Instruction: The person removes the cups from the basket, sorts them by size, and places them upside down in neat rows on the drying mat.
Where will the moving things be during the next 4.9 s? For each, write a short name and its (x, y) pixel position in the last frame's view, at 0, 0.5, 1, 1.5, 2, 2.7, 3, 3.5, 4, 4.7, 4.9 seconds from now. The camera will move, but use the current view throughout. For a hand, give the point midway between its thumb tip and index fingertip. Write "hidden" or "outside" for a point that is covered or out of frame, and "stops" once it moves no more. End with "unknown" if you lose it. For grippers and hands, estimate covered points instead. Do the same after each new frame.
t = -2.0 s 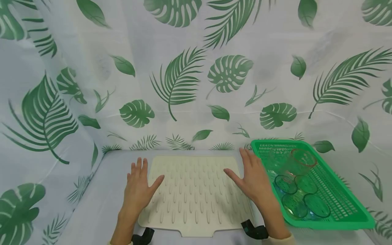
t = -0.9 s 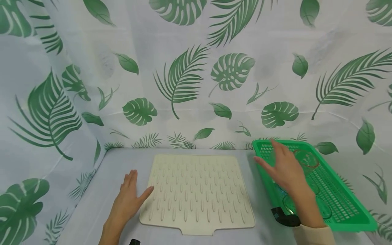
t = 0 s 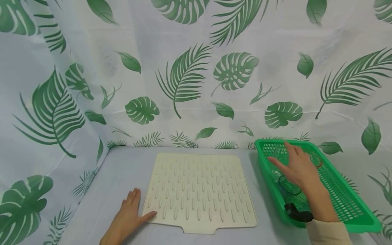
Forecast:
clear plastic cup: (281, 161) (281, 161) (281, 161) (281, 161) (281, 161) (281, 161) (280, 161) (282, 160) (285, 146) (262, 155) (254, 160)
left hand: (154, 200) (155, 206) (159, 209) unknown
right hand: (284, 149) (289, 153) (290, 155) (286, 152) (287, 152) (287, 156) (287, 157) (290, 151) (297, 137) (272, 146) (264, 152)

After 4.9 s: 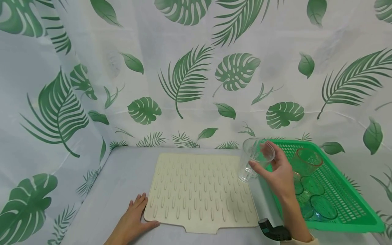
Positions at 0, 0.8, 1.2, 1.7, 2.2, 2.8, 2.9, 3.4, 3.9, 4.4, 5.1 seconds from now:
clear plastic cup: (255, 159) (233, 174) (224, 179) (213, 183) (205, 187) (200, 191) (199, 192) (197, 193) (192, 192) (189, 191) (191, 184)
left hand: (162, 208) (172, 196) (190, 185) (199, 181) (202, 183) (203, 186) (204, 187) (205, 186) (201, 184) (196, 182) (185, 184)
right hand: (265, 151) (242, 166) (232, 170) (223, 175) (215, 180) (210, 184) (209, 186) (208, 187) (197, 198) (194, 204) (213, 183)

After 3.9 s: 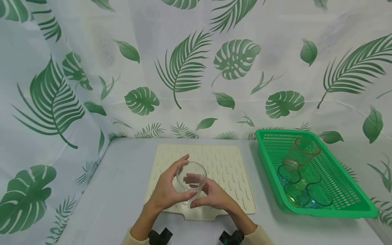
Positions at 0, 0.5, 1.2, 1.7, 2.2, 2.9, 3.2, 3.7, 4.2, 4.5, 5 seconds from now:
clear plastic cup: (191, 182) (188, 182) (190, 175) (199, 173) (199, 168) (189, 157) (181, 152) (175, 148) (171, 146) stops
left hand: (199, 175) (195, 173) (183, 175) (188, 181) (167, 183) (162, 197) stops
right hand: (196, 188) (193, 194) (212, 174) (219, 158) (209, 152) (195, 143) (187, 140) (181, 136) (178, 135) stops

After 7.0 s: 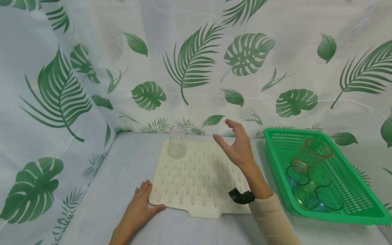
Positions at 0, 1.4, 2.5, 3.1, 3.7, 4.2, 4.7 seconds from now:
pink translucent cup: (312, 154) (312, 154) (312, 154) (308, 152) (309, 152) (308, 141) (302, 132)
right hand: (228, 129) (306, 122) (325, 140) (317, 149) (317, 147) (322, 131) (316, 120)

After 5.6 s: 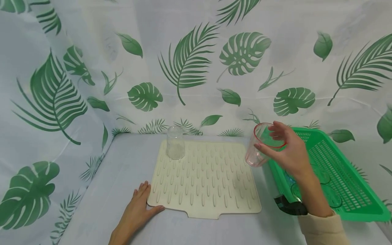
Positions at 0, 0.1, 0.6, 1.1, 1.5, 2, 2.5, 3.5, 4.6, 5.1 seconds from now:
pink translucent cup: (265, 144) (262, 148) (242, 161) (224, 175) (214, 185) (211, 188) (207, 186) (198, 182) (219, 178) (217, 168)
left hand: (164, 195) (164, 195) (170, 187) (198, 180) (210, 182) (215, 183) (213, 181) (196, 176) (196, 188) (176, 188)
right hand: (271, 134) (267, 138) (246, 155) (227, 172) (219, 182) (218, 186) (216, 186) (215, 193) (229, 159) (226, 153)

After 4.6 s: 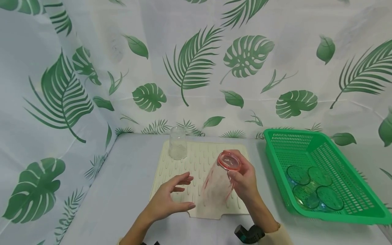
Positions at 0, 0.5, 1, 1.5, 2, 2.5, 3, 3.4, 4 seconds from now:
pink translucent cup: (222, 178) (220, 168) (213, 156) (208, 150) (205, 145) stops
left hand: (199, 187) (179, 187) (169, 193) (166, 195) stops
right hand: (232, 159) (229, 153) (222, 143) (217, 137) (213, 133) (212, 134) (214, 131) (220, 127) (237, 133)

